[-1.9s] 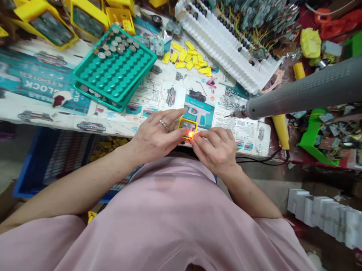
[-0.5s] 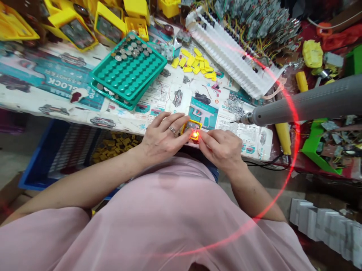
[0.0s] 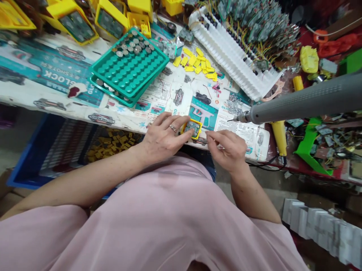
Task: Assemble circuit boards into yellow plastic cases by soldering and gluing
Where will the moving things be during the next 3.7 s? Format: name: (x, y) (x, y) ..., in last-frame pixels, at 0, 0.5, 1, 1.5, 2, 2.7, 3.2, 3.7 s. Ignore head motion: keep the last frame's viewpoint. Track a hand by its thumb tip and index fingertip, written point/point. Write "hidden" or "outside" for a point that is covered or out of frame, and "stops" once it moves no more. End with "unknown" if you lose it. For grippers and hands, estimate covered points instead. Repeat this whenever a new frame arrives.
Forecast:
yellow plastic case with circuit board: (192, 129) (192, 129) (188, 130) (191, 128) (191, 127) (191, 128) (191, 128) (209, 131)
grey electric screwdriver: (308, 101) (308, 101) (308, 101) (309, 56) (329, 41) hidden outside outside
left hand: (184, 136)/(193, 131) (185, 136)/(192, 131) (184, 134)/(191, 130) (183, 132)/(191, 129) (182, 132)/(190, 128) (184, 136)/(190, 129) (183, 133)/(190, 129) (202, 136)/(208, 133)
right hand: (207, 137)/(203, 134) (197, 140)/(197, 139) (213, 156)/(214, 152) (250, 105)/(275, 73) (258, 70)/(329, 39) unknown

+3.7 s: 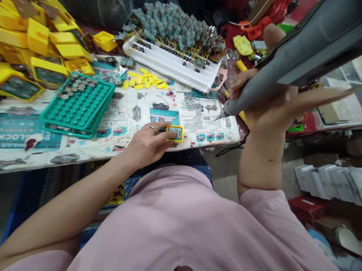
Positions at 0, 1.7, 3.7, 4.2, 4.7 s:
yellow plastic case with circuit board: (175, 133) (192, 134) (187, 133) stops
grey electric screwdriver: (294, 64) (269, 66) hidden hidden (262, 64)
left hand: (169, 140)/(175, 135) (190, 139)/(191, 134) (181, 139)/(188, 133) (180, 139)/(191, 134) (180, 137)/(188, 132)
right hand: (279, 98)/(248, 51) (241, 74)/(229, 64) unknown

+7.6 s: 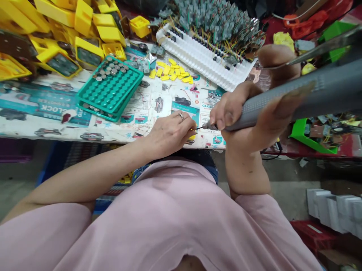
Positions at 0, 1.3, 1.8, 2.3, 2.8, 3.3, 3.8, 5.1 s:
yellow plastic case with circuit board: (191, 136) (190, 131) (191, 132) (175, 135) (139, 172) (73, 205) hidden hidden
left hand: (194, 129)/(191, 128) (191, 137)/(190, 126) (190, 138)/(191, 124) (176, 141)/(180, 118) (147, 160)/(153, 149) (84, 153)/(98, 145) (82, 56)/(73, 36) (141, 129)/(149, 124)

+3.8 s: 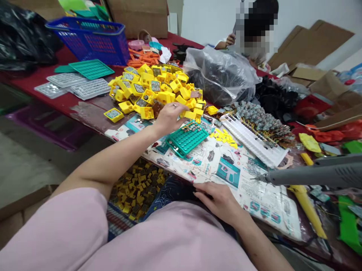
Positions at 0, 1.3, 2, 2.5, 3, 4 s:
yellow plastic case with circuit board: hidden (213, 174) (200, 168) (177, 155) (177, 154) (168, 155)
left hand: (187, 121)/(188, 113) (213, 174)/(208, 169) (198, 166)/(205, 157) (173, 146)/(180, 145) (170, 145)/(182, 145) (164, 147)/(171, 144)
right hand: (196, 193)/(192, 188) (222, 165)/(203, 182) (198, 181)/(200, 162) (197, 132)/(197, 131) (195, 130)/(195, 127) (175, 154)/(175, 150)

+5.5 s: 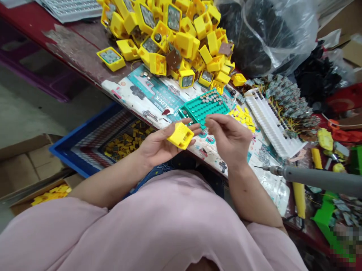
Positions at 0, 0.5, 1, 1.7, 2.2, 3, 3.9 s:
yellow plastic case with circuit board: (180, 136) (188, 130) (177, 118) (187, 121) (187, 123) (191, 124) (222, 160)
silver button battery: hidden (194, 132) (182, 119) hidden hidden hidden hidden
left hand: (182, 123)/(190, 123) (190, 123)/(192, 115) (172, 108)/(182, 101) (186, 115)/(190, 110) (186, 116)/(189, 111) (191, 117)/(194, 113) (230, 160)/(226, 148)
right hand: (204, 125)/(200, 124) (197, 132)/(193, 131) (205, 103)/(202, 104) (202, 121)/(199, 116) (195, 123)/(191, 122) (207, 119)/(207, 115) (229, 158)/(224, 156)

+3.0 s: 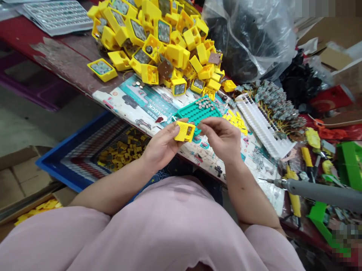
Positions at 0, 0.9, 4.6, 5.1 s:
yellow plastic case with circuit board: (184, 132) (208, 156) (244, 144) (244, 144)
yellow soldering iron: (294, 193) (294, 193) outside outside
left hand: (183, 125)/(187, 121) (223, 166)/(220, 153) unknown
right hand: (200, 126)/(199, 122) (223, 163)/(218, 162) (358, 218)/(353, 220) (361, 227)/outside

